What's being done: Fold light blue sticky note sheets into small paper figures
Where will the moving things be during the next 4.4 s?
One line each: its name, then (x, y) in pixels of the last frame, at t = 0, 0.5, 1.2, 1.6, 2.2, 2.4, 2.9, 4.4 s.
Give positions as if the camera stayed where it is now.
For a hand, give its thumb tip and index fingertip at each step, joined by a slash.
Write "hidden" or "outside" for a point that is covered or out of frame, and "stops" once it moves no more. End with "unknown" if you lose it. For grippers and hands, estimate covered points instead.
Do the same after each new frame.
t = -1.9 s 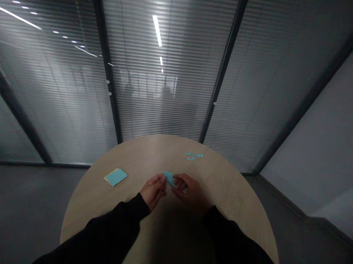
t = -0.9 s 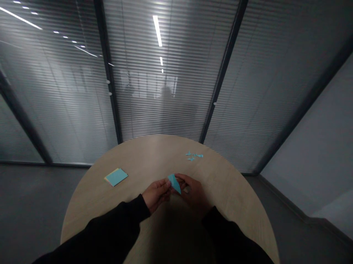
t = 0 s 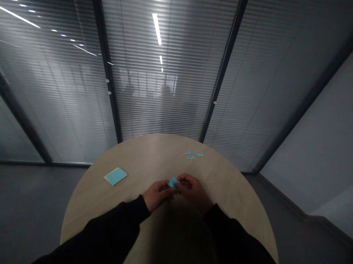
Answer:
left hand: (176, 189)/(175, 190) (175, 186)/(172, 188) (176, 187)/(173, 190) (174, 184)/(173, 189) (172, 182)/(170, 189) (171, 180)/(169, 186) (171, 180)/(169, 184) (171, 181)/(173, 181)
right hand: (175, 184)/(177, 185) (174, 186)/(175, 183) (174, 184)/(175, 178) (178, 179)/(178, 175) (175, 183)/(176, 176) (174, 184)/(176, 176) (174, 184)/(174, 177) (175, 184)/(172, 185)

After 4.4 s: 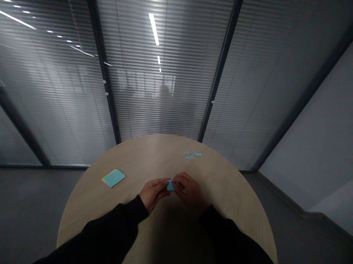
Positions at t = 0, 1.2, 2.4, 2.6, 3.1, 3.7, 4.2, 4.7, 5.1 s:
left hand: (169, 182)/(171, 181) (169, 180)/(170, 183) (171, 186)/(169, 185) (171, 186)/(168, 185) (172, 185)/(172, 187) (170, 182)/(166, 185) (170, 182)/(166, 186) (169, 182)/(167, 188) (168, 181)/(168, 188)
right hand: (174, 184)/(171, 185) (175, 184)/(172, 182) (173, 185)/(175, 177) (173, 183)/(176, 178) (174, 182)/(173, 177) (173, 184)/(169, 181) (172, 184)/(171, 184) (174, 184)/(170, 184) (175, 186)/(169, 186)

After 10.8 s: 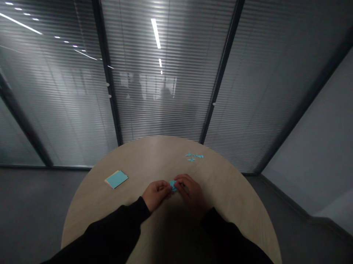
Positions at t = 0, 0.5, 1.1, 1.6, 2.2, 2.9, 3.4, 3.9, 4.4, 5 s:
right hand: (177, 184)/(175, 186) (176, 190)/(175, 184) (176, 191)/(177, 190) (174, 195)/(174, 191) (174, 195)/(174, 189) (176, 185)/(177, 188) (176, 185)/(177, 187) (176, 184)/(177, 183) (179, 181)/(178, 179) (176, 185)/(176, 180)

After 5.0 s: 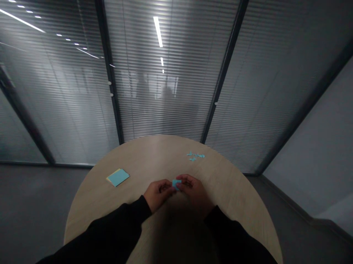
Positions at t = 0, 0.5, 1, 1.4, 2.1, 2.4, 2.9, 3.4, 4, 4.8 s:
left hand: (176, 188)/(175, 190) (176, 188)/(174, 191) (173, 186)/(173, 184) (171, 181)/(170, 183) (170, 181)/(170, 182) (170, 182)/(171, 182) (171, 184)/(170, 184) (174, 187)/(172, 188) stops
right hand: (176, 184)/(176, 179) (175, 187)/(174, 187) (175, 187)/(175, 186) (176, 187)/(175, 184) (173, 191)/(172, 185) (175, 190)/(172, 185) (177, 188)/(174, 188) (177, 185)/(177, 183) (178, 183)/(178, 184) (178, 182)/(179, 180)

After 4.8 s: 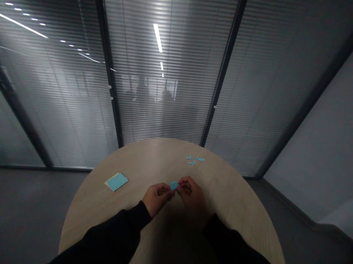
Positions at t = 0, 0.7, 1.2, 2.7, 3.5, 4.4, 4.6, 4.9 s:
folded light blue sticky note: (174, 186) (174, 190) (173, 186) (172, 190) (171, 189) (172, 195) stops
left hand: (176, 192)/(172, 192) (177, 196)/(172, 198) (173, 187)/(171, 189) (171, 184)/(171, 188) (170, 185)/(170, 187) stops
right hand: (178, 186)/(179, 185) (176, 192)/(175, 185) (175, 186)/(176, 186) (175, 190)/(172, 192) (176, 193)/(170, 191) (173, 190)/(174, 195) (174, 188)/(172, 196) (173, 191)/(173, 196)

